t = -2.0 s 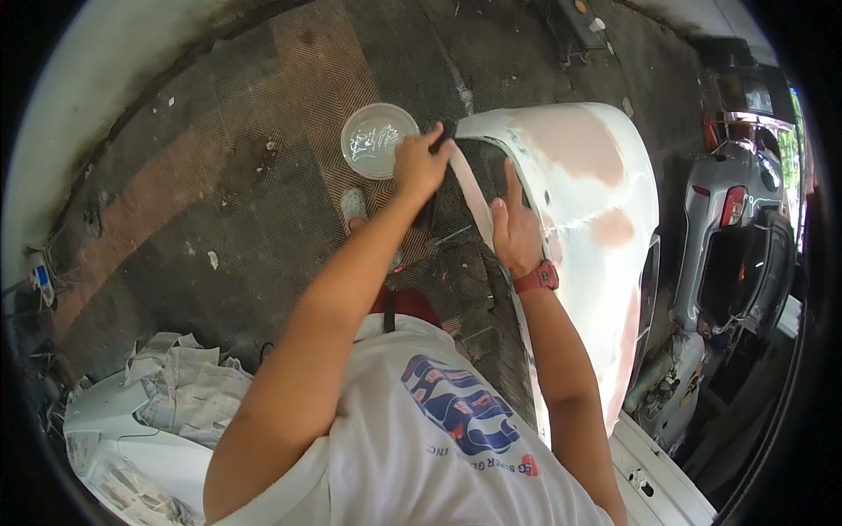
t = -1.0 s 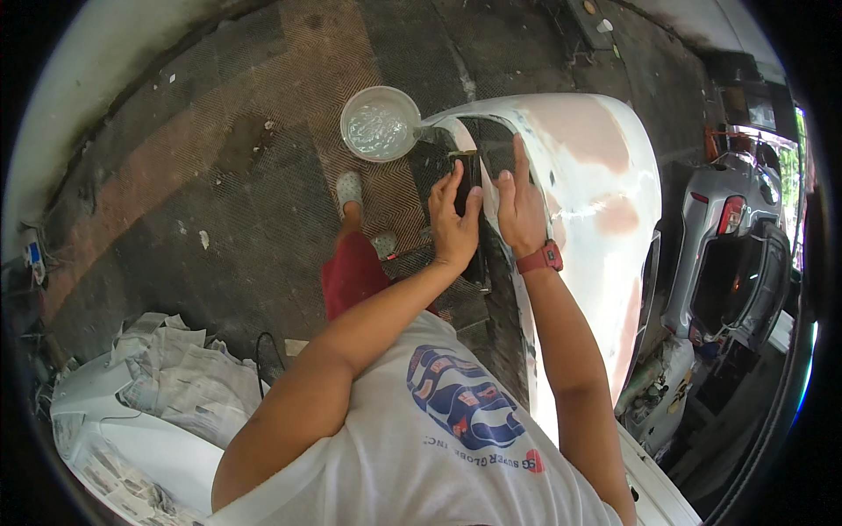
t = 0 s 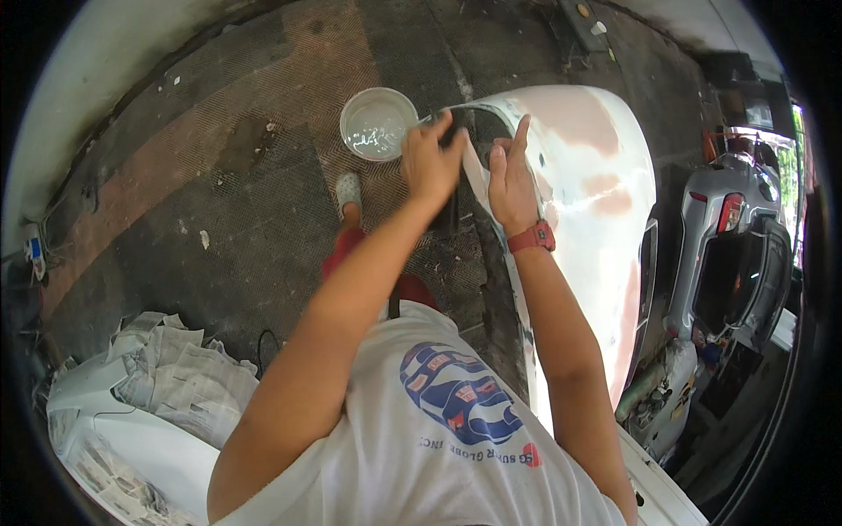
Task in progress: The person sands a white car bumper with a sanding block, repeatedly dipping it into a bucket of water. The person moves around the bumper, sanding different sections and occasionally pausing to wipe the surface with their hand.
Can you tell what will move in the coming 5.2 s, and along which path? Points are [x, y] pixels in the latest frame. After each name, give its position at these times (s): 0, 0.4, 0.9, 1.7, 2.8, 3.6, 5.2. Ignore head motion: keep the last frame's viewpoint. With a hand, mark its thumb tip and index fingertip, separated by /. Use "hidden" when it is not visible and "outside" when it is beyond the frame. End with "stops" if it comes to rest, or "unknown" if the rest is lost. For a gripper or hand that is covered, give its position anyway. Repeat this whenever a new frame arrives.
long black sanding block: [443, 155] [449, 160] [435, 135] [432, 140] [457, 192] [476, 213] [459, 200]
left hand: [464, 137]/[448, 114] [467, 140]/[446, 116] [458, 112]/[446, 92] [448, 115]/[437, 100] [471, 190]/[465, 156] [490, 225]/[496, 186] [476, 200]/[472, 165]
right hand: [496, 150]/[529, 121] [497, 153]/[532, 125] [487, 153]/[525, 122] [491, 166]/[528, 133] [488, 167]/[523, 135] [623, 170]/[647, 181] [623, 176]/[644, 185]

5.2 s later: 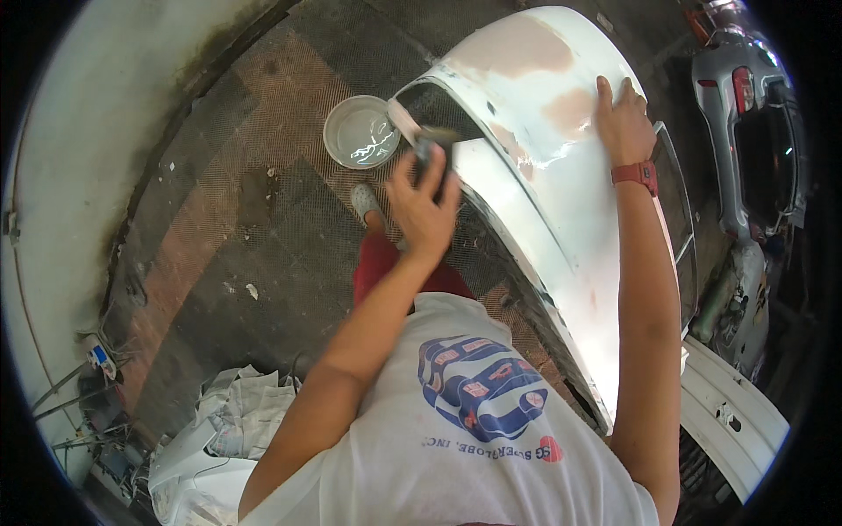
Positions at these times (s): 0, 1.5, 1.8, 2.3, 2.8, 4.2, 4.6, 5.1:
long black sanding block: [429, 178] [438, 182] [411, 152] [420, 150] [442, 178] [400, 142] [423, 170] [417, 165]
left hand: [447, 170]/[426, 139] [452, 177]/[430, 142] [412, 131]/[386, 111] [429, 147]/[409, 118] [452, 172]/[438, 137] [419, 136]/[405, 104] [428, 158]/[413, 129] [425, 150]/[410, 124]

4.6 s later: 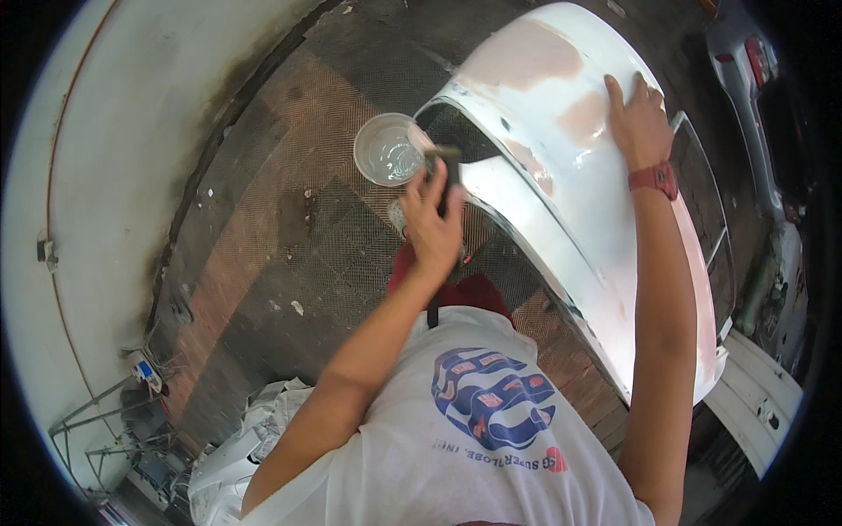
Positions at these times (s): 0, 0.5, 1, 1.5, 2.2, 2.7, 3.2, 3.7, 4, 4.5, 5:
long black sanding block: [445, 193] [439, 190] [403, 147] [415, 155] [431, 201] [412, 208] [319, 203] [345, 185] [384, 171] [388, 160] [391, 150]
left hand: [448, 181]/[431, 154] [444, 175]/[427, 150] [415, 136]/[404, 116] [437, 158]/[426, 130] [450, 182]/[450, 155] [431, 193]/[430, 160] [296, 176]/[288, 181] [321, 170]/[319, 168] [305, 234]/[307, 238] [307, 292]/[307, 298] [310, 251]/[310, 254]
right hand: [606, 77]/[640, 73] [610, 77]/[641, 74] [613, 78]/[643, 74] [611, 79]/[642, 71] [594, 69]/[629, 70] [596, 68]/[628, 69] [375, 130]/[391, 102] [335, 203]/[352, 186] [379, 177]/[393, 168] [405, 172]/[409, 161] [393, 160]/[396, 153]

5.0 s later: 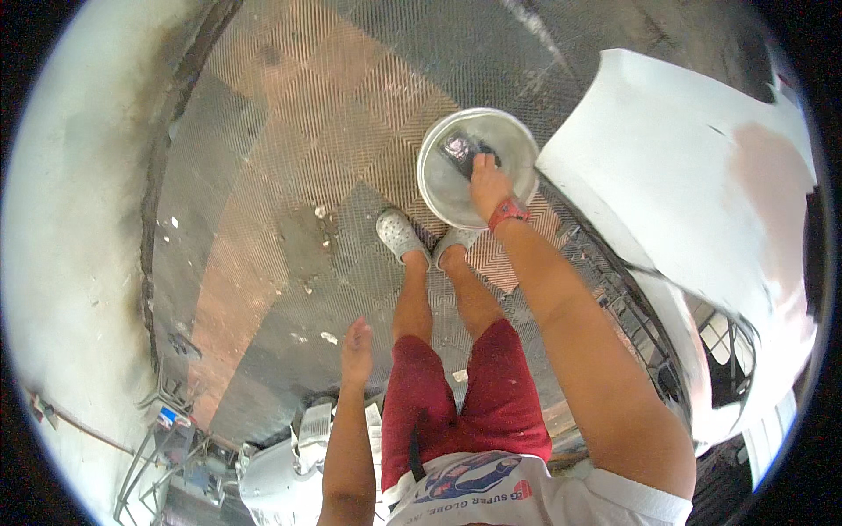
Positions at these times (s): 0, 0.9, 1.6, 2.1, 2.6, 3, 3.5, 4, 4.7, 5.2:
long black sanding block: [471, 158] [718, 466] [738, 458] [739, 472] [723, 460] [716, 465] [718, 433] [709, 421] [703, 415] [699, 429]
left hand: [366, 327]/[360, 320] [721, 402]/[727, 366] [673, 392]/[697, 359] [678, 354]/[677, 297] [668, 402]/[700, 375] [663, 380]/[695, 344] [650, 353]/[688, 302] [649, 356]/[696, 303] [629, 303]/[645, 259] [633, 309]/[649, 266]
right hand: [476, 177]/[479, 164] [696, 483]/[721, 477] [734, 459]/[740, 458] unknown

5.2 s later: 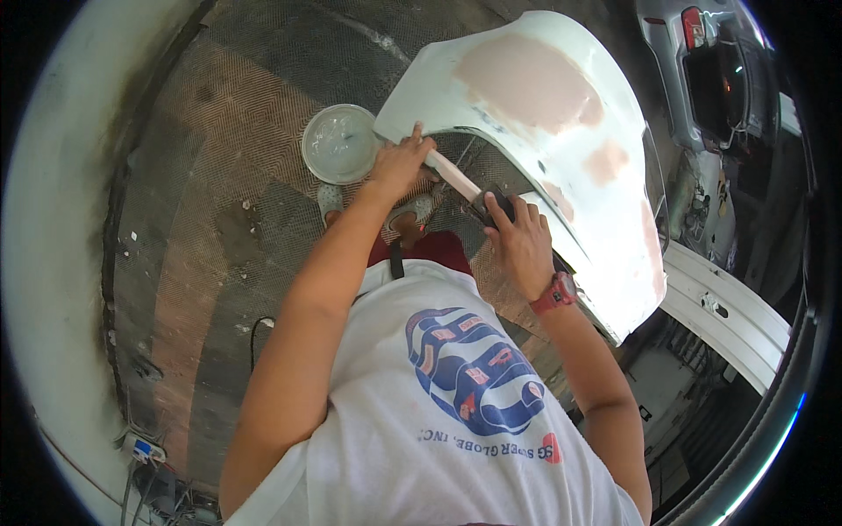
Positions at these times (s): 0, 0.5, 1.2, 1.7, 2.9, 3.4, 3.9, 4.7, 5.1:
long black sanding block: [513, 226] [466, 179] [492, 198] [461, 165] [544, 249] [443, 385] [396, 378] [255, 393] [291, 337]
left hand: [430, 177]/[427, 147] [414, 153]/[410, 157] [423, 150]/[433, 160] [424, 152]/[433, 161] [415, 155]/[399, 142] [431, 192]/[462, 155] [445, 207]/[489, 177] [385, 169]/[431, 145] [430, 194]/[481, 191]
right hand: [483, 222]/[482, 185] [458, 192]/[457, 153] [461, 198]/[449, 164] [448, 185]/[440, 151] [528, 264]/[538, 228] [441, 379]/[458, 373] [401, 370]/[417, 366] [255, 389]/[261, 392] [287, 331]/[304, 333]

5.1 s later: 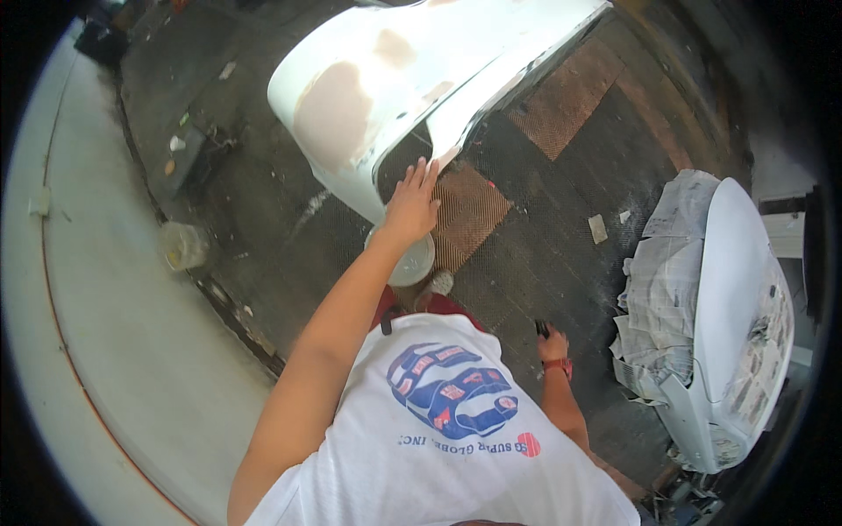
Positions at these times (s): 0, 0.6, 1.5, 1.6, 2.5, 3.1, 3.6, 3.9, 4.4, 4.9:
long black sanding block: [543, 335] [478, 228] [421, 215] [426, 212] [464, 164] [436, 199] [476, 168] [477, 171] [448, 180] [414, 211]
left hand: [430, 202]/[429, 160] [405, 211]/[403, 190] [401, 219]/[399, 215] stops
right hand: [537, 337]/[545, 323] [465, 234]/[479, 204] [417, 210]/[434, 184] [412, 218]/[428, 191] [448, 165]/[474, 146] [432, 203]/[441, 172] [464, 175]/[467, 140] [468, 172]/[471, 138] [434, 188]/[448, 158] [409, 209]/[424, 186]

